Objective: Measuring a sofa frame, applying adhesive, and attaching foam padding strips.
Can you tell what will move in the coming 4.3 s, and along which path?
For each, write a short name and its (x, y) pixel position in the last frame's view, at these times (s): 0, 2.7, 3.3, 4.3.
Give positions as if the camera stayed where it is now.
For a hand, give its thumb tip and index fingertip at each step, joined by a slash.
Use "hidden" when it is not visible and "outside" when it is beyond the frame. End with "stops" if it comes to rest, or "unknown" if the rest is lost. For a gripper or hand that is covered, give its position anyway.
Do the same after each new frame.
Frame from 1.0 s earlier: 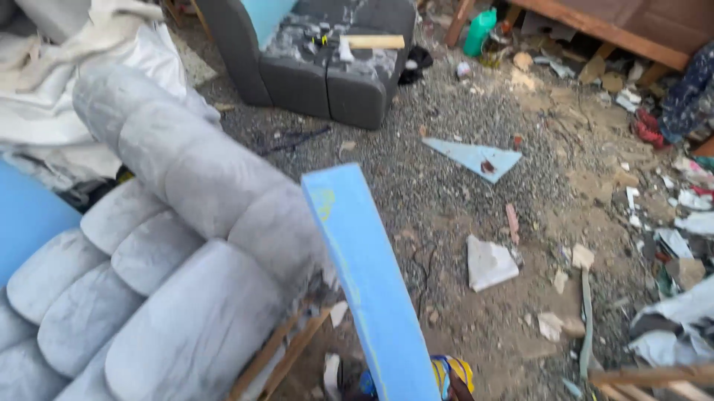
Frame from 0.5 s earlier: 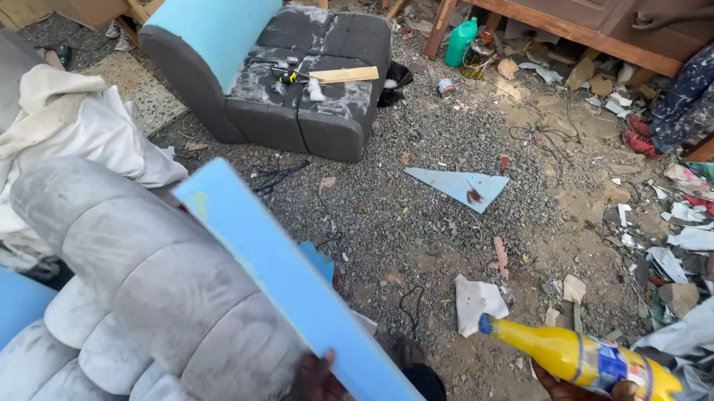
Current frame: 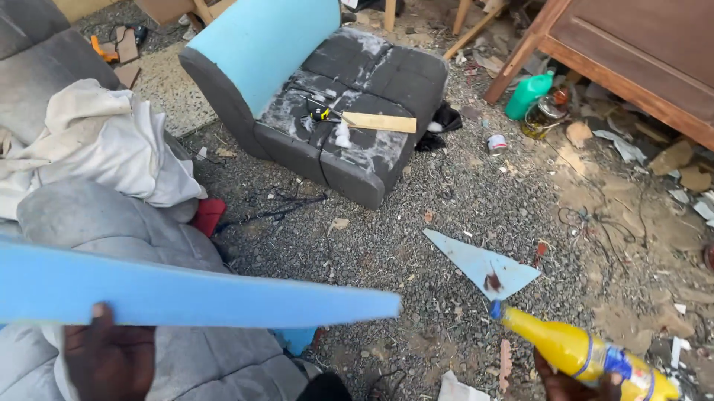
long blue foam strip: (139, 293) (361, 131) stops
plastic bottle of yellow glue: (586, 356) (396, 41) (342, 19) (313, 34)
left hand: (107, 310)/(83, 283) (337, 65)/(326, 68) (324, 79)/(299, 73) (322, 80)/(299, 75)
right hand: (615, 377)/(589, 339) (393, 34)/(386, 42) (335, 21)/(345, 15) (306, 42)/(310, 29)

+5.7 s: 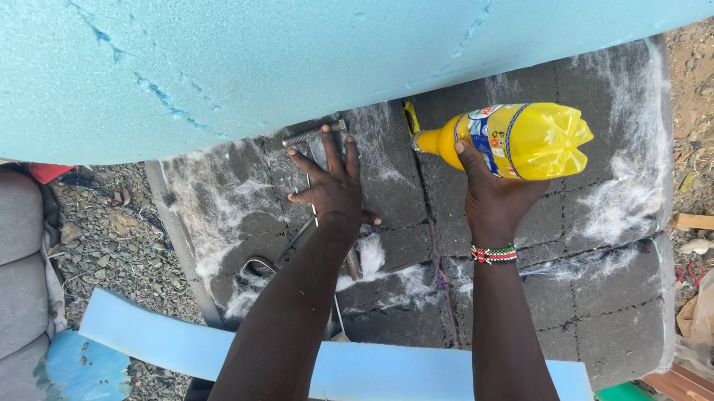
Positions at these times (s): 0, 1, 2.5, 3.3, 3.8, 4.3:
plastic bottle of yellow glue: (502, 141) (500, 183) (519, 275) (548, 327) (510, 292) (518, 285)
left hand: (379, 224)/(347, 140) (379, 223)/(348, 140) (383, 223)/(350, 139) (381, 227)/(370, 167) (385, 368)/(386, 283) (385, 365)/(385, 283)
right hand: (459, 138)/(516, 110) (453, 192)/(506, 157) (482, 274)/(523, 255) (507, 318)/(555, 304) (464, 294)/(515, 279) (473, 288)/(527, 271)

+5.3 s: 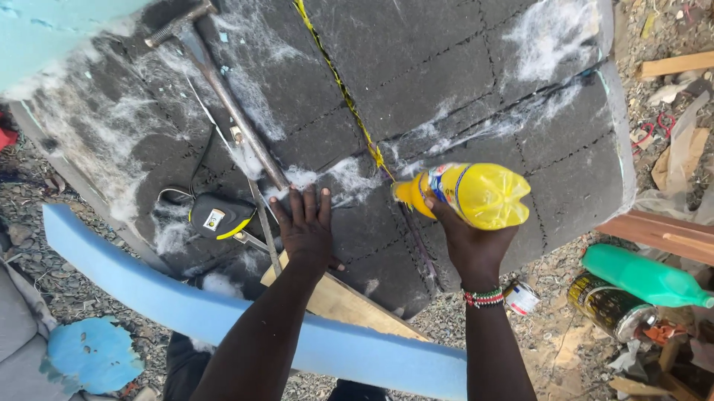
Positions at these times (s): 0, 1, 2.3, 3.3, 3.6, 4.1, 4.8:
plastic bottle of yellow glue: (463, 193) (478, 257) (490, 297) (474, 365) (451, 354) (446, 354) (460, 353)
left hand: (343, 268)/(325, 190) (338, 266)/(321, 189) (334, 250)/(320, 189) (502, 276)/(546, 244) (502, 272)/(540, 241) (500, 270)/(536, 242) (501, 270)/(530, 240)
right hand: (422, 206)/(468, 176) (452, 263)/(481, 247) (451, 290)/(493, 284) (466, 355)/(484, 361) (433, 344)/(449, 338) (427, 339)/(445, 341) (457, 345)/(466, 356)

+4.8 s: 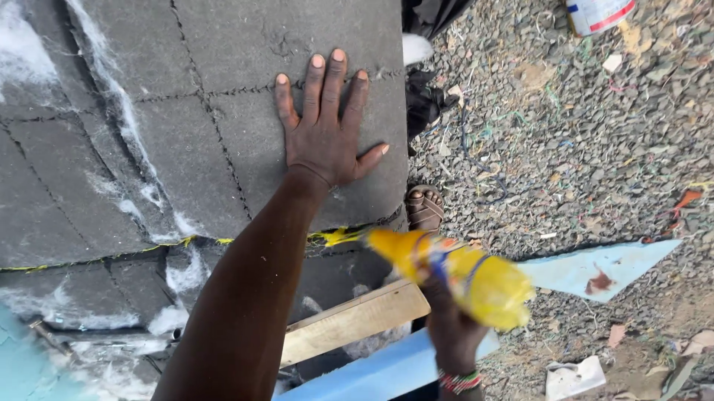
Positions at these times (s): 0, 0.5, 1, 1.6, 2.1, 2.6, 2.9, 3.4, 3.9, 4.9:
plastic bottle of yellow glue: (452, 273) (470, 255) (477, 238) (461, 210) (441, 193) (431, 185) (432, 169) (452, 190) (434, 230) (517, 123)
left hand: (389, 143)/(362, 73) (390, 135)/(364, 74) (394, 136)/(363, 74) (407, 138)/(375, 70) (412, 141)/(380, 68) (413, 142)/(380, 68) (410, 139)/(384, 65) (410, 143)/(381, 70) (404, 145)/(382, 71) (396, 145)/(369, 71)
right hand: (427, 279)/(476, 259) (453, 256)/(503, 236) (480, 233)/(515, 217) (494, 193)/(506, 184) (470, 167)/(483, 171) (459, 159)/(471, 166) (465, 148)/(471, 155) (491, 160)/(492, 166) (482, 197)/(485, 196) (572, 103)/(544, 104)

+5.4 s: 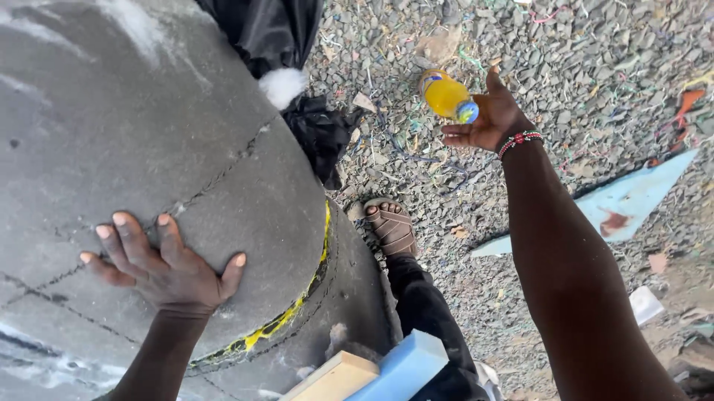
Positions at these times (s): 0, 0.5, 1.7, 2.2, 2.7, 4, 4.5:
long blue foam strip: (390, 379) (390, 379) (369, 384) (328, 375) (303, 342) (169, 303) (175, 288)
left hand: (242, 256)/(162, 216) (247, 257)/(165, 217) outside outside outside outside outside
right hand: (496, 67)/(453, 102) (481, 90)/(480, 108) unknown

